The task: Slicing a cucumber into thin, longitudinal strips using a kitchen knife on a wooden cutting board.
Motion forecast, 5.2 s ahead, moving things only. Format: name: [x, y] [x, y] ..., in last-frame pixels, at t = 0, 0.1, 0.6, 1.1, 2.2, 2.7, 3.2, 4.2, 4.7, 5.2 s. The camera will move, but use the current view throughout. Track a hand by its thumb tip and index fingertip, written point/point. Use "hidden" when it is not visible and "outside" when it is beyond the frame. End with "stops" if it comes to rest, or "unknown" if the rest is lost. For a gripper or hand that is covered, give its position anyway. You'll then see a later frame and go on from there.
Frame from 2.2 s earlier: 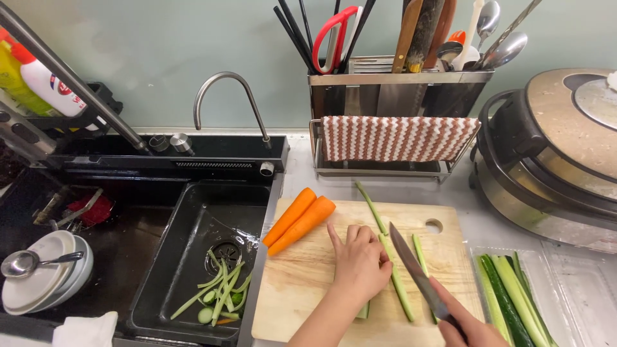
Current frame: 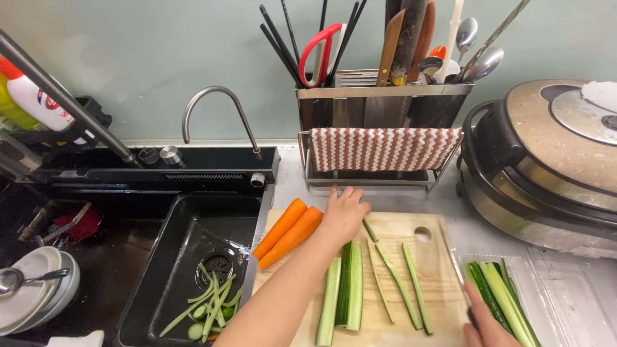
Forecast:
kitchen knife with wooden handle: [461, 284] [452, 273] [438, 259] [436, 259] [436, 259] [422, 284] [398, 286] [368, 286] [387, 294] [402, 300]
small bunch of thin cucumber strips: [399, 286] [399, 286] [399, 286] [392, 285] [513, 283] [519, 302] stops
single thin cucumber strip: [367, 227] [368, 226] [364, 221] [380, 270] hidden hidden hidden hidden hidden hidden
large bunch of cucumber strips: [355, 286] [355, 286] [355, 286] [355, 286] [355, 286] [359, 256] [375, 272] [386, 281] [386, 276] [389, 281]
left hand: [350, 216]/[364, 215] [349, 218]/[361, 213] [346, 213]/[361, 213] [374, 281]/[377, 264] [369, 326]/[364, 281] [398, 328]/[384, 275] [391, 316]/[375, 263] [397, 317]/[376, 256] stops
right hand: [472, 324]/[467, 278] [457, 318]/[461, 273] [429, 303]/[436, 279] [385, 272]/[411, 245] [501, 299]/[521, 264] [442, 306]/[442, 276] [423, 311]/[419, 267] [414, 302]/[399, 266] unknown

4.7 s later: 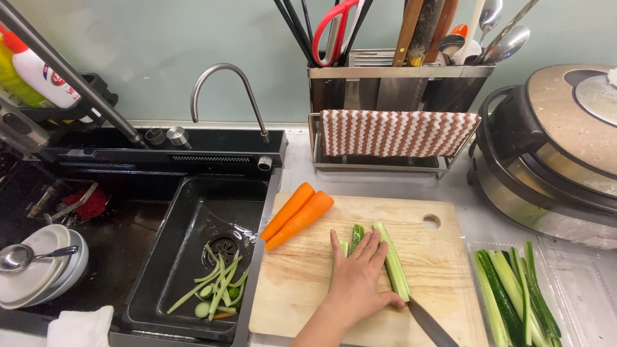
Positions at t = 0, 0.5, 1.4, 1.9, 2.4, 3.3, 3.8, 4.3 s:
kitchen knife with wooden handle: [423, 271] [434, 279] [402, 266] [409, 271] [415, 276] [397, 278] [439, 310] [458, 325]

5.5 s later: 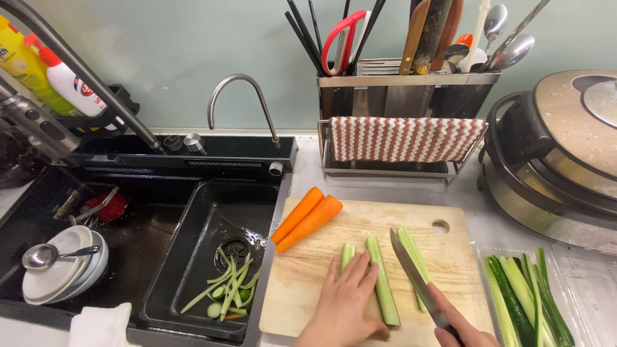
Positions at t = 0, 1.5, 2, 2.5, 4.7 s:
long cucumber wedge: [383, 281] [386, 275] [394, 279] stops
left hand: [391, 332]/[377, 264] [408, 320]/[379, 259] [415, 320]/[382, 256] [412, 315]/[381, 255] [411, 315]/[378, 254]

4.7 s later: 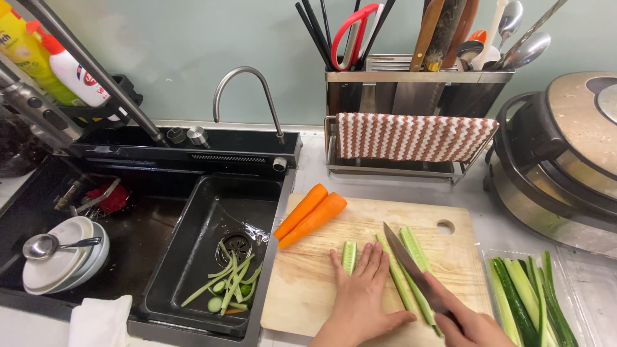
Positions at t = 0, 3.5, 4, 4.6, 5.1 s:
kitchen knife with wooden handle: [420, 280] [416, 285] [392, 276] [387, 271] [395, 278]
long cucumber wedge: [348, 260] [373, 288] [379, 287] stops
left hand: [416, 316]/[383, 252] [382, 305]/[366, 250] [392, 322]/[374, 262] [397, 325]/[373, 261] [399, 326]/[373, 259]
right hand: [443, 318]/[430, 272] [438, 326]/[427, 280] [410, 313]/[398, 267] [411, 313]/[394, 269] unknown

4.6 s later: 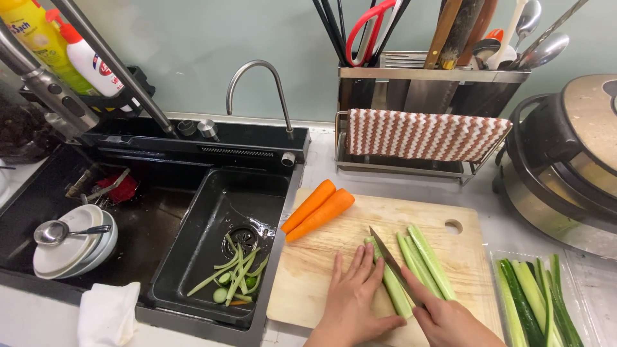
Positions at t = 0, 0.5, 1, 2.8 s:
kitchen knife with wooden handle: [395, 268] [404, 275] [413, 282] [407, 280]

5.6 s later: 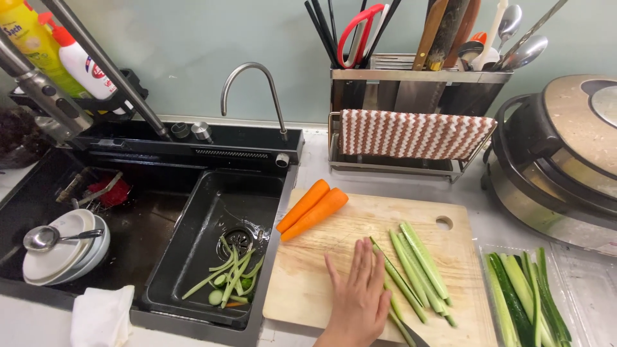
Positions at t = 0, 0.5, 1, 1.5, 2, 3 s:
large bunch of cucumber strips: [422, 270] [422, 270] [421, 268] [409, 266] [399, 261] [464, 268]
left hand: [388, 289]/[385, 253] [374, 273]/[380, 279] [394, 263]/[395, 258] [391, 279]/[388, 266] [375, 273]/[376, 258] [450, 223]/[434, 215]

